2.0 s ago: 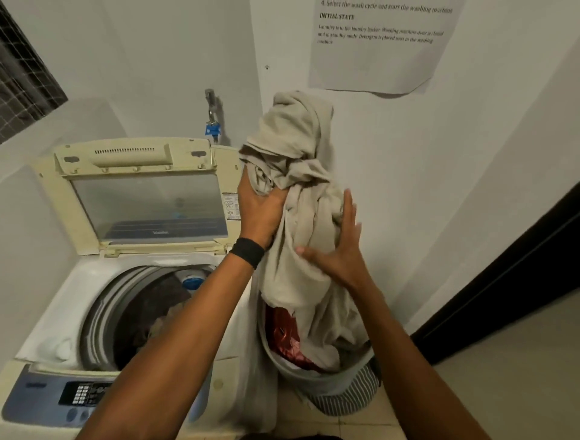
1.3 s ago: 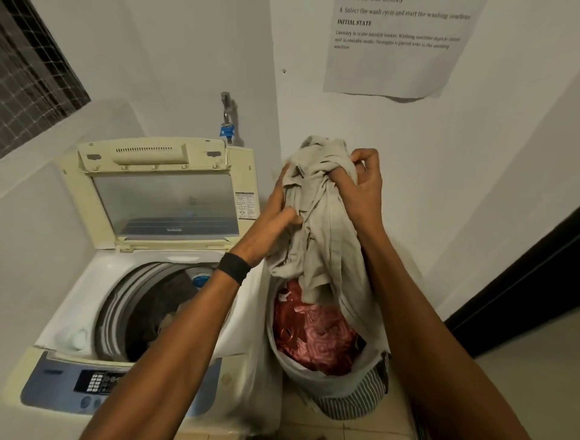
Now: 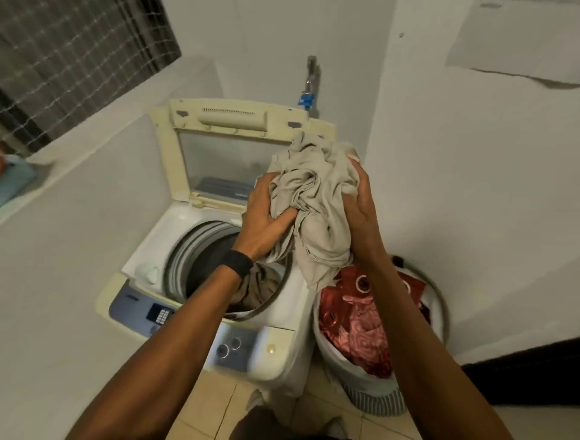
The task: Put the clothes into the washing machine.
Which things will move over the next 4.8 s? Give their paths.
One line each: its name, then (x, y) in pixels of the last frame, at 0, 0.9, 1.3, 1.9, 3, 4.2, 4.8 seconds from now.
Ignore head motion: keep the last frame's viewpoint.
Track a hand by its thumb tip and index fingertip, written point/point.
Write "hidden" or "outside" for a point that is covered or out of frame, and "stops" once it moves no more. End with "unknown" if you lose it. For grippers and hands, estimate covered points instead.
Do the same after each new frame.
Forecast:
beige cloth: (314, 201) (255, 248) (256, 264) (241, 264) stops
red patterned eyelet curtain: (361, 322) (361, 322) (361, 322) (361, 322) (373, 317) (369, 284) (375, 287)
left hand: (300, 201)/(284, 172) (225, 246)/(229, 227) (226, 259)/(231, 254) (278, 236)/(287, 224) (376, 276)/(382, 272) (343, 206)/(337, 210) (361, 215)/(362, 232)
right hand: (339, 187)/(347, 162) (222, 228)/(243, 215) (234, 275)/(246, 263) (281, 241)/(291, 230) (406, 288)/(415, 290) (389, 235)/(415, 245) (400, 227)/(405, 237)

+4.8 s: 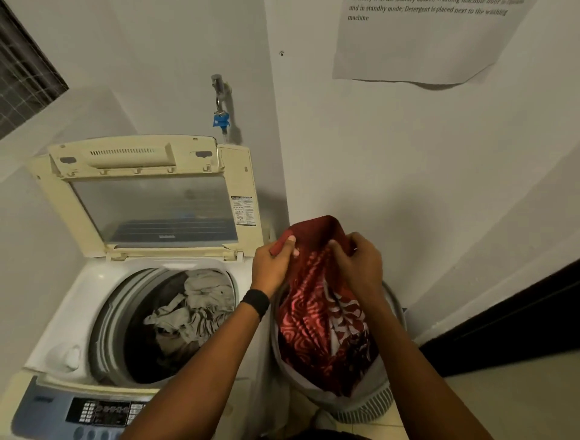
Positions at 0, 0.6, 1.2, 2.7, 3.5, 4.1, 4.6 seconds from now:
red patterned eyelet curtain: (322, 308) (321, 322) (321, 311) (318, 304) (314, 317) (309, 312) (310, 308)
left hand: (292, 236)/(298, 253) (298, 229)/(306, 242) (283, 218)/(301, 233) (290, 222)/(296, 236) (279, 222)/(282, 225) (268, 212)/(271, 215) (276, 215)/(285, 224)
right hand: (333, 240)/(340, 248) (298, 273)/(312, 258) (304, 269)/(307, 267) (309, 234)/(320, 243) (295, 290)/(296, 277) (275, 262)/(278, 264) (280, 247)/(299, 243)

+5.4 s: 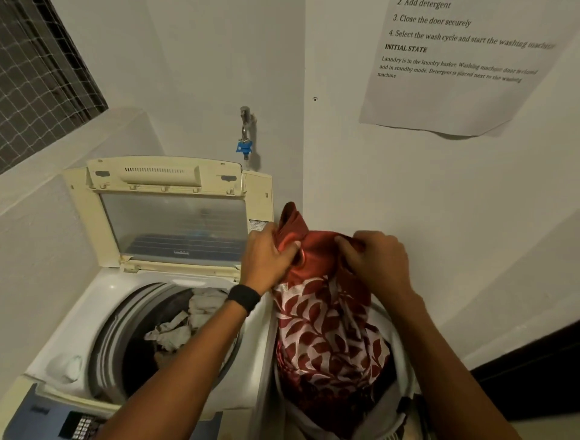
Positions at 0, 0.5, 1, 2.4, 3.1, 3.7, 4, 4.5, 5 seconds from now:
red patterned eyelet curtain: (326, 327) (325, 336) (327, 338) (329, 330) (334, 338) (334, 333) (319, 311) (338, 310) (330, 304)
left hand: (297, 241)/(282, 235) (303, 237)/(298, 240) (294, 245)/(281, 231) (317, 248)/(300, 234) (331, 280)/(319, 238) (332, 252)/(317, 232) (328, 228)/(321, 212) (326, 236)/(311, 219) (315, 234)/(296, 207)
right hand: (338, 236)/(357, 259) (314, 267)/(303, 251) (320, 307)/(325, 279) (321, 242)/(336, 252) (330, 255)/(331, 266) (330, 290)/(352, 240) (295, 336)/(304, 308) (331, 229)/(341, 214) (324, 262)/(354, 207)

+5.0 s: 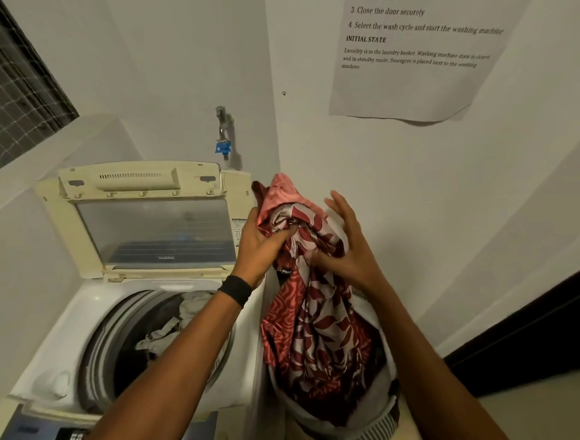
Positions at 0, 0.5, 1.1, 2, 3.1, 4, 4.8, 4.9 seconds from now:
red patterned eyelet curtain: (315, 295) (315, 288) (309, 282) (315, 276) (317, 283) (310, 275) (307, 258) (309, 258)
left hand: (296, 227)/(277, 202) (296, 222)/(273, 211) (307, 229)/(276, 208) (303, 239)/(302, 223) (306, 231)/(292, 210) (292, 217)/(271, 203) (298, 246)/(299, 243) (297, 245)/(299, 248)
right hand: (306, 254)/(332, 197) (316, 229)/(316, 216) (307, 235)/(316, 199) (311, 210)/(321, 198) (307, 215)/(313, 200) (305, 323)/(308, 298) (316, 235)/(307, 241) (316, 235)/(308, 238)

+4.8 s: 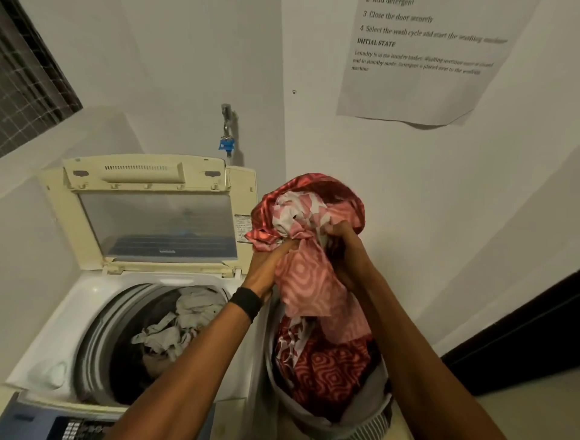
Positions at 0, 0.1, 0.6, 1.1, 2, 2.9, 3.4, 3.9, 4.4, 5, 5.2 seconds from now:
red patterned eyelet curtain: (310, 254) (311, 254) (306, 248) (314, 244) (312, 234) (139, 297) (168, 322) (183, 341) (185, 363) (166, 359) (166, 359)
left hand: (301, 242)/(303, 239) (300, 241)/(302, 243) (281, 222)/(281, 225) (303, 246)/(304, 237) (295, 243)/(290, 238) (118, 323)/(103, 302) (146, 329)/(140, 318) (160, 322)/(162, 321) (171, 334)/(170, 330) (222, 292)/(225, 281) (261, 300)/(264, 291)
right hand: (320, 231)/(310, 237) (320, 231)/(310, 234) (315, 305)/(319, 292) (304, 225)/(330, 188) (349, 283)/(345, 280) (134, 284)/(140, 260) (161, 320)/(166, 296) (177, 336)/(185, 325) (194, 329)/(203, 327) (230, 293)/(235, 286) (283, 302)/(284, 296)

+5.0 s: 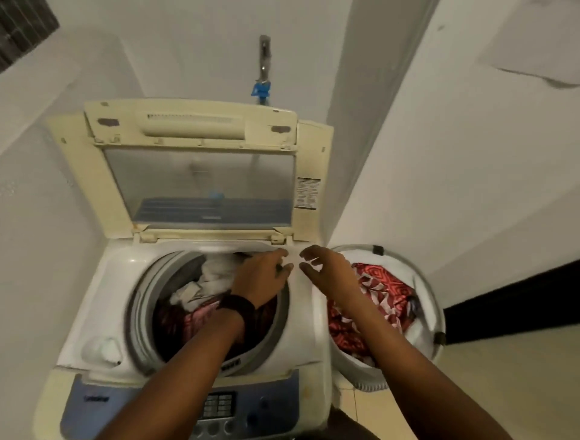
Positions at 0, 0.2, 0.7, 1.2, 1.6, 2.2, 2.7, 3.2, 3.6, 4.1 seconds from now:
red patterned eyelet curtain: (379, 299) (379, 299) (377, 308) (383, 311) (370, 301) (367, 304) (364, 303) (388, 313) (393, 308) (408, 283)
left hand: (292, 263)/(288, 250) (335, 270)/(331, 260) (375, 306)/(375, 300) (369, 292)/(367, 280) (357, 247)/(351, 251) (353, 256)/(346, 249) (349, 252)/(343, 250) (422, 281)/(410, 243) (415, 265)/(415, 258) (425, 224)/(411, 212)
right hand: (299, 263)/(301, 255) (352, 271)/(350, 264) (387, 330)/(388, 323) (390, 284)/(389, 278) (390, 310)/(410, 294) (408, 305)/(406, 311) (397, 312)/(399, 292) (398, 261)/(411, 256) (420, 269)/(407, 248) (441, 223)/(441, 228)

